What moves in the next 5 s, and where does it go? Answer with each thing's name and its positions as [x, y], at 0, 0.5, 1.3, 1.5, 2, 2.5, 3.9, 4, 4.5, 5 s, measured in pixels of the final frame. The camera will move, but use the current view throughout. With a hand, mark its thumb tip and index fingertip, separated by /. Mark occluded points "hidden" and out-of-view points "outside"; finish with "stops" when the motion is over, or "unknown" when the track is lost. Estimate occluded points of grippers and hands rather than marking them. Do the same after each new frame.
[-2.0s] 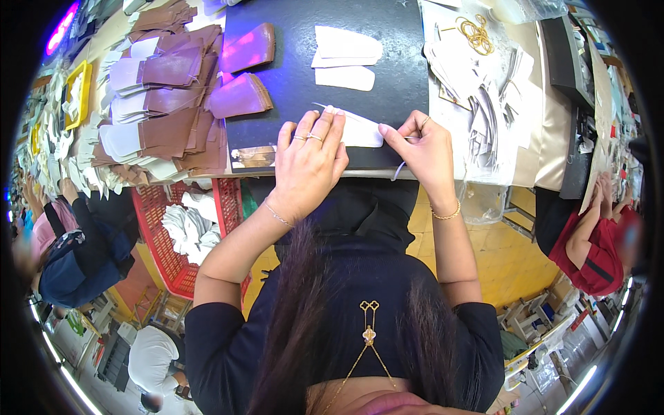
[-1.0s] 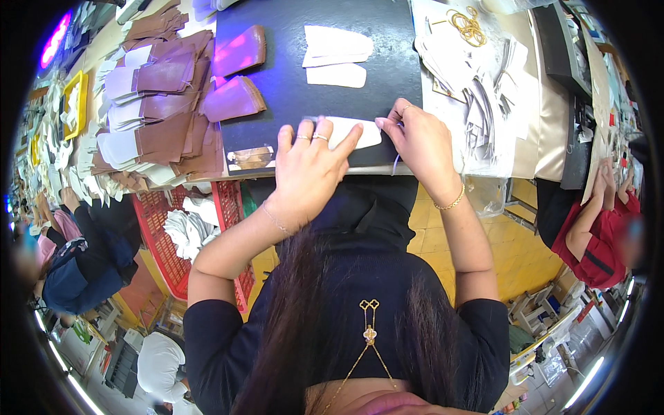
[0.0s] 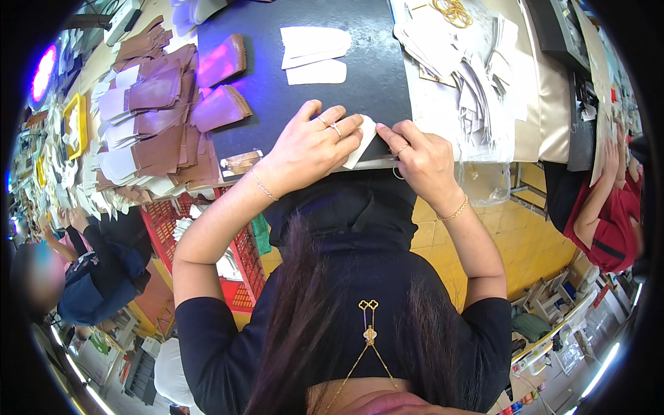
white leather piece: [360, 141] [351, 143] [354, 145] [355, 146] [354, 143] [345, 138] [320, 51] [322, 57] [316, 48] [316, 48]
white leather piece: [316, 73] [316, 73] [316, 73] [316, 73] [316, 73] [316, 73] [316, 73] [316, 73] [339, 131] [336, 137]
dark thread snips: hidden hidden hidden hidden hidden [397, 136] [437, 75] [425, 92] [429, 96] [349, 107]
short white tape strip: [396, 170] [377, 115] [381, 130] [382, 134] [384, 143] [388, 127] [392, 98] [392, 98] [394, 94] [328, 121]
left hand: [345, 149]/[356, 133] [334, 141]/[347, 123] [341, 141]/[346, 121] [343, 140]/[352, 119] [345, 135]/[341, 116] [339, 133]/[330, 119] [303, 49]/[295, 36] [307, 49]/[303, 39] [330, 137]/[315, 114] [324, 158]/[321, 143]
right hand: [393, 144]/[382, 128] [374, 121]/[372, 97] [379, 150]/[361, 126] [382, 158]/[369, 134] [404, 157]/[408, 128] [399, 149]/[398, 116] [412, 84]/[411, 65] [402, 89]/[408, 75] [398, 102]/[409, 100] [332, 118]/[344, 122]

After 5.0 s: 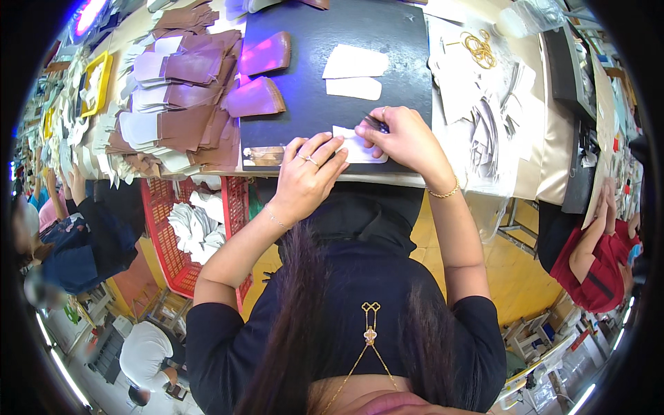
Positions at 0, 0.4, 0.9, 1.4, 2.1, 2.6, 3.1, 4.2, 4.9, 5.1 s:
white leather piece: [357, 148] [355, 150] [356, 148] [362, 149] [362, 150] [378, 152] [378, 153] [357, 153] [328, 124] [325, 111]
dark thread snips: [376, 123] [359, 120] [371, 125] [400, 135] [393, 136] [426, 131] [402, 135] hidden hidden hidden
short white tape strip: [355, 132] [337, 129] [345, 130] [361, 134] [362, 135] [387, 126] [387, 128] hidden hidden hidden
left hand: [343, 166]/[343, 151] [340, 164]/[344, 150] [338, 165]/[343, 150] [339, 163]/[345, 134] [342, 165]/[351, 138] [363, 156]/[371, 143] [362, 155]/[370, 144] [343, 147]/[363, 128] [332, 155]/[329, 111] [335, 154]/[324, 107]
right hand: [359, 130]/[367, 136] [349, 129]/[359, 136] [358, 131]/[370, 139] [382, 140]/[394, 149] [381, 141]/[397, 148] [408, 130]/[410, 116] [397, 133]/[396, 125] [387, 153]/[374, 128] [581, 359]/[563, 344] [585, 324]/[568, 315]

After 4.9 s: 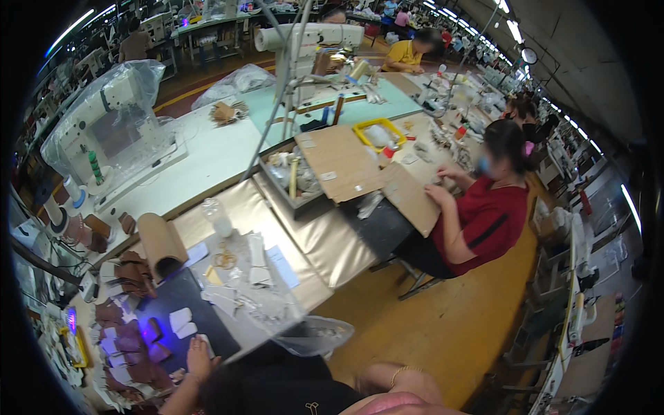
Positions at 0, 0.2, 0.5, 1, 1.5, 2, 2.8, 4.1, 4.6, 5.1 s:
white leather piece: [205, 344] [200, 338] [195, 335] hidden hidden hidden hidden hidden hidden hidden
dark thread snips: hidden hidden hidden hidden hidden hidden [539, 233] [480, 158] [486, 163] [492, 167]
left hand: [219, 359]/[201, 338] [220, 358]/[200, 336] [214, 353]/[197, 334] [265, 326]/[250, 314] [359, 308]/[346, 309] [451, 304]/[443, 307] [503, 213]/[499, 214] [488, 159]/[485, 161] [486, 152]/[482, 152] [480, 158]/[477, 159]
right hand: [350, 378]/[331, 379] [392, 335]/[375, 344] [445, 333]/[425, 341] [501, 323]/[483, 329] [546, 287]/[535, 293] [565, 259]/[557, 264] [538, 230]/[538, 232] [479, 158]/[478, 158] [477, 163]/[476, 164] [491, 175]/[491, 178]

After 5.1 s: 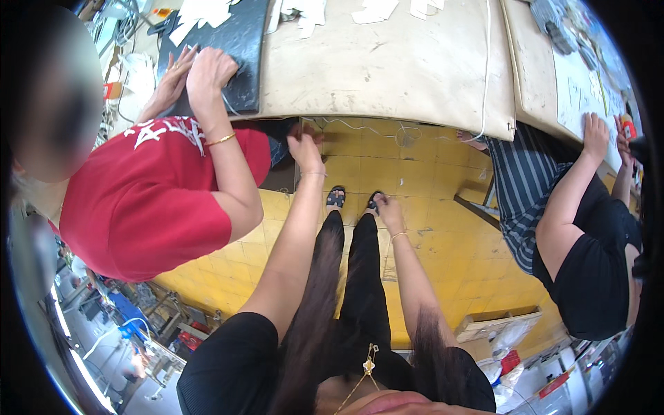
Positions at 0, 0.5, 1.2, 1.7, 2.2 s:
dark thread snips: [398, 186] [382, 214] [314, 151] [324, 174] [348, 230]
long white tape strip: [358, 127] [350, 129] [335, 153] [351, 162] [360, 202]
left hand: [311, 130]/[301, 124] [284, 119]/[286, 120] [315, 162]/[322, 156] [328, 180]/[335, 175] [304, 248]/[311, 242]
right hand: [376, 196]/[377, 198] [371, 215]/[381, 209] [324, 150]/[311, 142] [333, 172]/[323, 167] [331, 228]/[330, 220]

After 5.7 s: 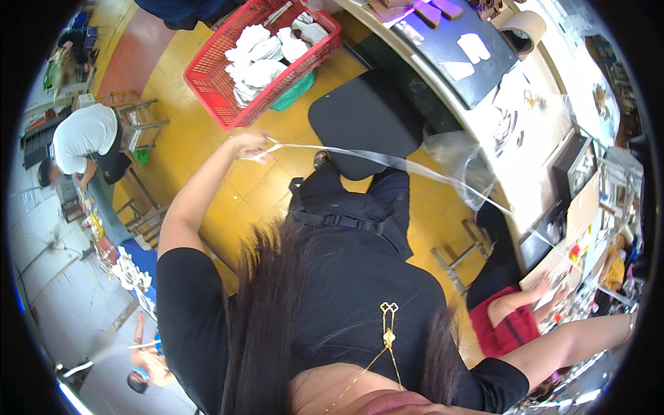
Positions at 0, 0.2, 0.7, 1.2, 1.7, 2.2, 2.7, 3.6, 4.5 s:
dark thread snips: hidden hidden hidden hidden [475, 89] [475, 85] [474, 84] [462, 94] [449, 89]
long white tape strip: [425, 171] [479, 192] [526, 206] [490, 124] [461, 125] [466, 130] [466, 126] [463, 79] [450, 86]
left hand: [269, 143]/[270, 138] [249, 118]/[245, 124] [222, 133]/[217, 136] [439, 74]/[455, 76] [444, 82]/[456, 77] [445, 82]/[456, 76] [443, 82]/[455, 77] [446, 81]/[457, 77] [449, 68]/[461, 63]

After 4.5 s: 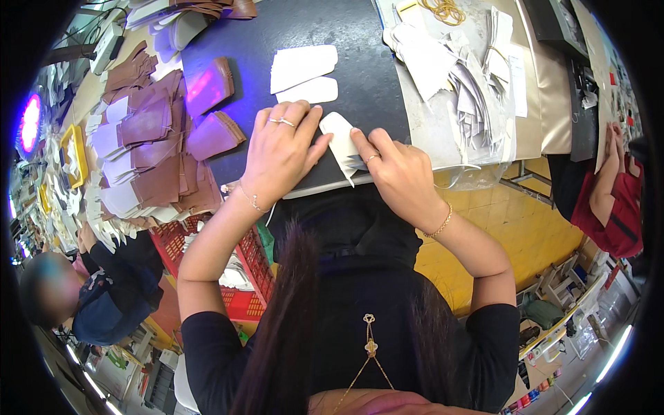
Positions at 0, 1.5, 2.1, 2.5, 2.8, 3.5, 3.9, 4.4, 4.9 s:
white leather piece: [341, 143] [334, 159] [353, 140] [333, 136] [344, 137] [345, 138] [304, 56] [306, 53] [287, 84]
dark thread snips: [358, 162] [388, 165] [419, 144] [418, 136] [419, 136] [468, 145] [491, 166] [471, 154] [472, 142]
long white tape strip: [355, 156] [377, 155] [396, 131] [448, 146] [478, 157] [442, 180] stops
stack of white leather pieces: [303, 66] [303, 66] [303, 66] [303, 66] [303, 66] [303, 66] [303, 66] [306, 60] [285, 93]
left hand: [325, 138]/[324, 111] [335, 162]/[326, 151] [366, 139]/[354, 130] [338, 135]/[330, 117] [354, 157]/[360, 121] [352, 131]/[345, 120] [322, 55]/[321, 30] [299, 69]/[291, 47] [293, 96]/[276, 84]
right hand: [375, 159]/[359, 130] [384, 170]/[386, 142] [412, 146]/[418, 122] [408, 139]/[416, 116] [403, 141]/[415, 121] [449, 151]/[455, 142] [468, 162]/[475, 158] [448, 155]/[455, 143] [445, 145]/[455, 131]

